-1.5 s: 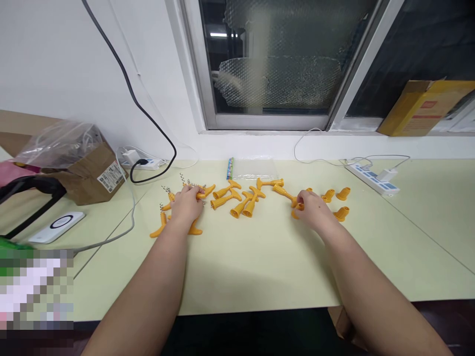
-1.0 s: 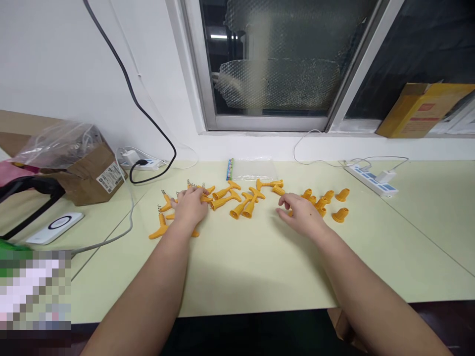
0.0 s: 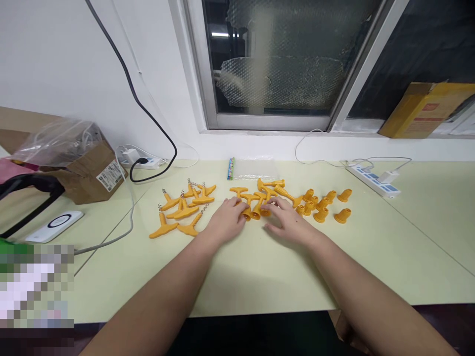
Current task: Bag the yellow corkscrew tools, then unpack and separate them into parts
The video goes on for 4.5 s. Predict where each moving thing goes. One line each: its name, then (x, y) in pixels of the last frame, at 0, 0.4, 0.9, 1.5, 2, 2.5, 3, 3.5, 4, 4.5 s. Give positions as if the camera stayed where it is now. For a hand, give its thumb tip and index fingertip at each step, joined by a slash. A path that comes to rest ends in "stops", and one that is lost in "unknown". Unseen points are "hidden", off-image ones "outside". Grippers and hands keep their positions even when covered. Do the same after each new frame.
yellow corkscrew with sleeve: (237, 195) (238, 201) (236, 202) (235, 218) (234, 235) (228, 251) (228, 250) (228, 251) (228, 251) (235, 249)
yellow T-handle corkscrew: (245, 200) (251, 205) (249, 203) (252, 209) (248, 222) (247, 240) (246, 234) (242, 231) (245, 214) (242, 224)
yellow T-handle corkscrew: (258, 200) (261, 200) (262, 200) (263, 203) (257, 212) (258, 225) (255, 216) (258, 211) (259, 197) (253, 202)
yellow corkscrew with sleeve: (266, 199) (267, 197) (268, 198) (269, 199) (262, 205) (267, 211) (261, 202) stops
yellow corkscrew sleeve: (257, 213) (263, 216) (262, 215) (267, 217) (266, 226) (269, 243) (267, 226) (275, 217) (277, 209) (277, 214)
yellow corkscrew sleeve: (247, 212) (254, 220) (251, 217) (256, 221) (252, 237) (253, 254) (256, 246) (250, 242) (259, 223) (263, 238)
left hand: (242, 215)/(250, 209) (247, 223)/(257, 217) (246, 219)/(259, 216) (250, 212)/(253, 202) (247, 215)/(244, 203) (255, 225)/(255, 209) (251, 221)/(246, 211) (244, 216)/(243, 219) (245, 201)/(245, 199) (251, 204)/(252, 212)
right hand: (269, 226)/(261, 210) (269, 227)/(261, 213) (270, 227)/(259, 212) (269, 226)/(262, 216) (262, 240)/(265, 232) (259, 236)/(260, 233) (267, 233)/(257, 214) (272, 221)/(269, 217) (271, 211)/(272, 205) (271, 216)/(264, 214)

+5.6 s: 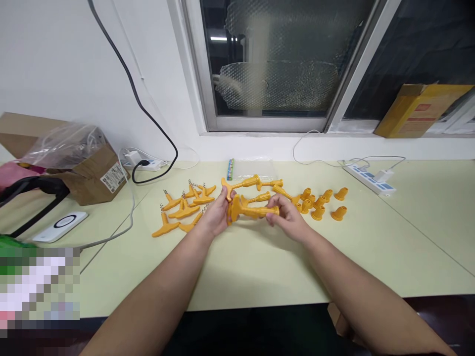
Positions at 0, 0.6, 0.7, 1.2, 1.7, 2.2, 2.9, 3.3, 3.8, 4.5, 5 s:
yellow corkscrew with sleeve: (234, 210) (256, 238) (257, 239) (258, 235) (259, 236) (256, 238) (253, 244) (249, 231) (249, 229) (242, 249) (246, 244)
yellow T-handle corkscrew: (243, 209) (246, 212) (246, 212) (248, 210) (249, 214) (248, 214) (248, 220) (242, 208) (238, 204) (238, 210) (239, 208)
yellow T-handle corkscrew: (232, 186) (243, 194) (244, 197) (245, 197) (247, 198) (247, 198) (250, 203) (242, 196) (237, 189) (237, 197) (238, 194)
yellow corkscrew sleeve: (251, 182) (264, 187) (266, 195) (271, 199) (269, 199) (270, 200) (276, 211) (285, 201) (285, 217) (278, 214) (281, 214)
yellow corkscrew sleeve: (269, 212) (272, 208) (271, 209) (272, 211) (274, 215) (273, 218) (273, 228) (265, 210) (262, 202) (262, 209) (265, 209)
left hand: (227, 184)/(232, 199) (242, 196)/(248, 208) (243, 196)/(249, 209) (243, 197)/(248, 207) (244, 196)/(248, 209) (245, 198)/(248, 211) (246, 202)/(249, 215) (237, 193)/(240, 204) (233, 191)/(236, 203) (233, 195)/(237, 208) (232, 192)/(236, 207)
right hand: (267, 214)/(270, 211) (268, 209)/(271, 207) (267, 210)/(269, 207) (267, 207)/(265, 206) (276, 197)/(273, 204) (275, 202)/(272, 199) (271, 216)/(270, 217) (277, 203)/(283, 199) (272, 208)/(272, 208) (266, 212)/(265, 208) (266, 214)/(266, 206)

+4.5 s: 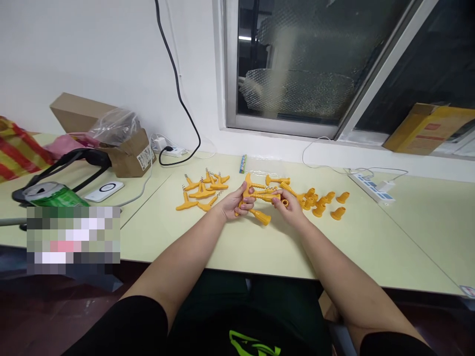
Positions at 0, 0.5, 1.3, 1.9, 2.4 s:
yellow corkscrew with sleeve: (258, 215) (259, 213) (262, 210) (253, 198) (253, 199)
yellow T-handle corkscrew: (250, 195) (251, 193) (252, 189) (244, 183) (243, 183)
yellow T-handle corkscrew: (251, 184) (252, 181) (251, 181) (240, 174) (240, 174)
yellow corkscrew sleeve: (270, 197) (274, 196) (275, 191) (293, 191) (306, 191)
left hand: (248, 182)/(249, 193) (247, 179)/(249, 192) (244, 177)/(248, 185) (239, 171)/(243, 181) (239, 172)/(243, 182)
right hand: (274, 199)/(273, 197) (273, 200)/(274, 195) (281, 197)/(280, 193) (286, 203)/(289, 200) (305, 188)/(305, 186)

